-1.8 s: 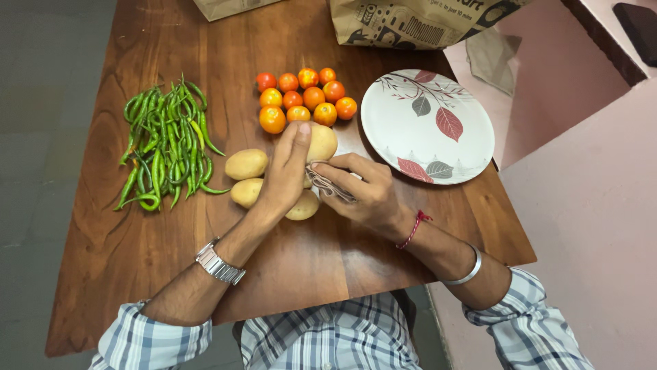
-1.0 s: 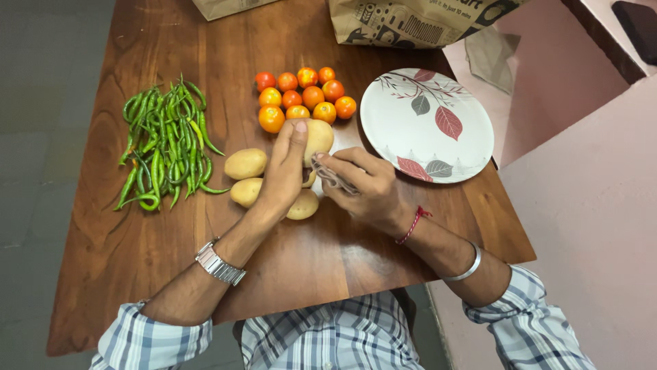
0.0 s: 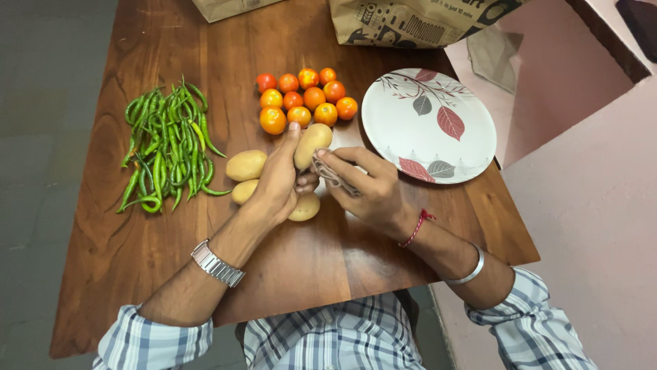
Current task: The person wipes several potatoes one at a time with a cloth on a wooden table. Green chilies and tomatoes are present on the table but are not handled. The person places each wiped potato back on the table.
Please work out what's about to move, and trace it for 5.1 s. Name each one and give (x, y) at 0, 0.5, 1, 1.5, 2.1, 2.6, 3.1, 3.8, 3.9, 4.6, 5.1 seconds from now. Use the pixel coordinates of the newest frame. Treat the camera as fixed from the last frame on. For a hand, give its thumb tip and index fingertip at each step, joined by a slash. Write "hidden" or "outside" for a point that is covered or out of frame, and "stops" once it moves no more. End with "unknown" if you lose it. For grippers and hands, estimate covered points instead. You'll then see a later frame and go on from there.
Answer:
folded grey-brown cloth: (333, 176) (335, 176) (340, 172) (338, 177) (319, 190) (352, 158) (319, 193) (332, 183) (322, 187) (328, 187) (336, 186)
left hand: (292, 123)/(315, 145) (307, 129)/(328, 153) (306, 130)/(326, 140) (301, 127)/(327, 153) (293, 123)/(325, 136) (301, 126)/(322, 149) (298, 123)/(324, 142) (294, 125)/(323, 141) (291, 123)/(322, 139) (286, 122)/(318, 135) (300, 126)/(327, 143)
right hand: (329, 176)/(321, 151) (327, 169)/(321, 148) (335, 170)/(327, 146) (331, 176)/(327, 151) (313, 190)/(308, 172) (342, 154)/(341, 133) (311, 192)/(307, 176) (326, 181)/(321, 158) (317, 188)/(312, 167) (323, 187)/(318, 165) (328, 181)/(327, 161)

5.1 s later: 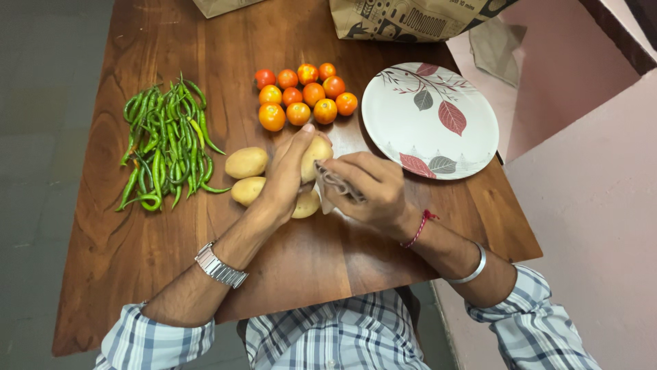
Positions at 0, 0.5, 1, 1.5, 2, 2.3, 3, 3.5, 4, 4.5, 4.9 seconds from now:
folded grey-brown cloth: (336, 185) (336, 182) (339, 183) (350, 164) (339, 177) (347, 164) (332, 183) (324, 184) (346, 173) (315, 191) (342, 173)
left hand: (299, 124)/(326, 142) (295, 126)/(322, 140) (321, 136)/(333, 154) (311, 132)/(337, 127) (298, 128)/(333, 126) (312, 134)/(336, 126) (287, 125)/(319, 130) (281, 125)/(311, 130) (314, 130)/(334, 142) (285, 123)/(324, 139) (299, 126)/(320, 151)
right hand: (327, 180)/(326, 160) (326, 178)/(324, 157) (329, 182)/(330, 160) (338, 161)/(340, 141) (330, 174)/(331, 151) (339, 160)/(341, 140) (322, 181)/(324, 159) (320, 182)/(314, 162) (342, 162)/(342, 147) (310, 189)/(307, 174) (333, 169)/(334, 149)

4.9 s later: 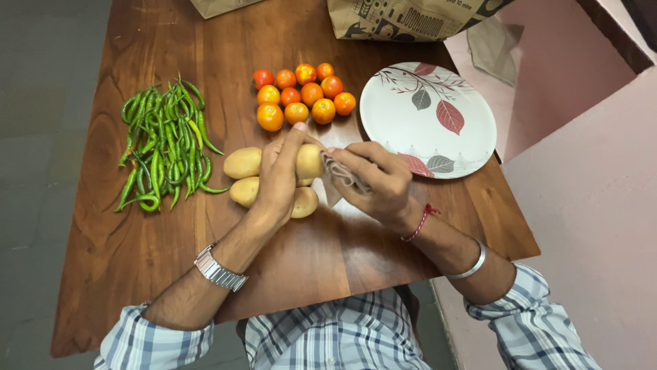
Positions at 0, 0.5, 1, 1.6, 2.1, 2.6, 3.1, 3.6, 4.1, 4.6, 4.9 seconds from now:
oval yellow potato: (308, 161) (300, 165) (309, 170) (302, 167) (306, 167) (315, 159) (321, 156) (323, 144) (322, 145) (324, 151) (324, 155)
folded grey-brown cloth: (341, 174) (329, 195) (340, 184) (320, 203) (330, 192) (337, 193) (344, 181) (329, 181) (338, 178) (352, 168) (330, 193)
left hand: (298, 126)/(319, 152) (283, 123)/(312, 158) (299, 124)/(321, 155) (282, 121)/(312, 151) (307, 126)/(318, 153) (304, 127)/(322, 150) (317, 134)/(325, 161) (312, 129)/(330, 156) (310, 130)/(329, 147) (307, 129)/(331, 163) (310, 131)/(327, 162)
right hand: (331, 169)/(333, 149) (315, 191)/(316, 176) (331, 180)/(327, 161) (308, 200)/(308, 184) (318, 191)/(316, 173) (322, 188)/(324, 167) (336, 173)/(334, 155) (329, 177)/(322, 160) (330, 174)/(327, 154) (343, 163)/(346, 145) (323, 186)/(320, 171)

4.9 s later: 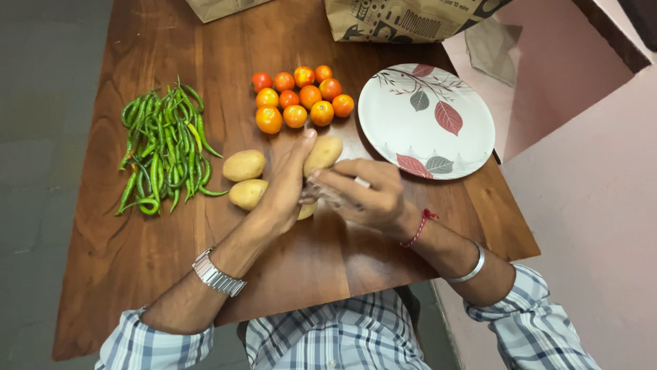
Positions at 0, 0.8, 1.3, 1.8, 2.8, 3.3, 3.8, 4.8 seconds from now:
oval yellow potato: (322, 155) (316, 147) (320, 154) (311, 152) (285, 118) (287, 144) stops
folded grey-brown cloth: (328, 193) (335, 189) (351, 165) (329, 192) (351, 162) stops
left hand: (308, 131)/(325, 162) (320, 140)/(321, 157) (318, 138)/(332, 158) (297, 131)/(309, 141) (302, 125)/(277, 105) (301, 155)/(284, 130) (299, 152)/(279, 132) (288, 149)/(277, 135)
right hand: (322, 186)/(318, 170) (326, 183)/(326, 166) (339, 159)/(342, 141) (322, 190)/(314, 172) (342, 157)/(342, 139) (342, 158)/(341, 139) stops

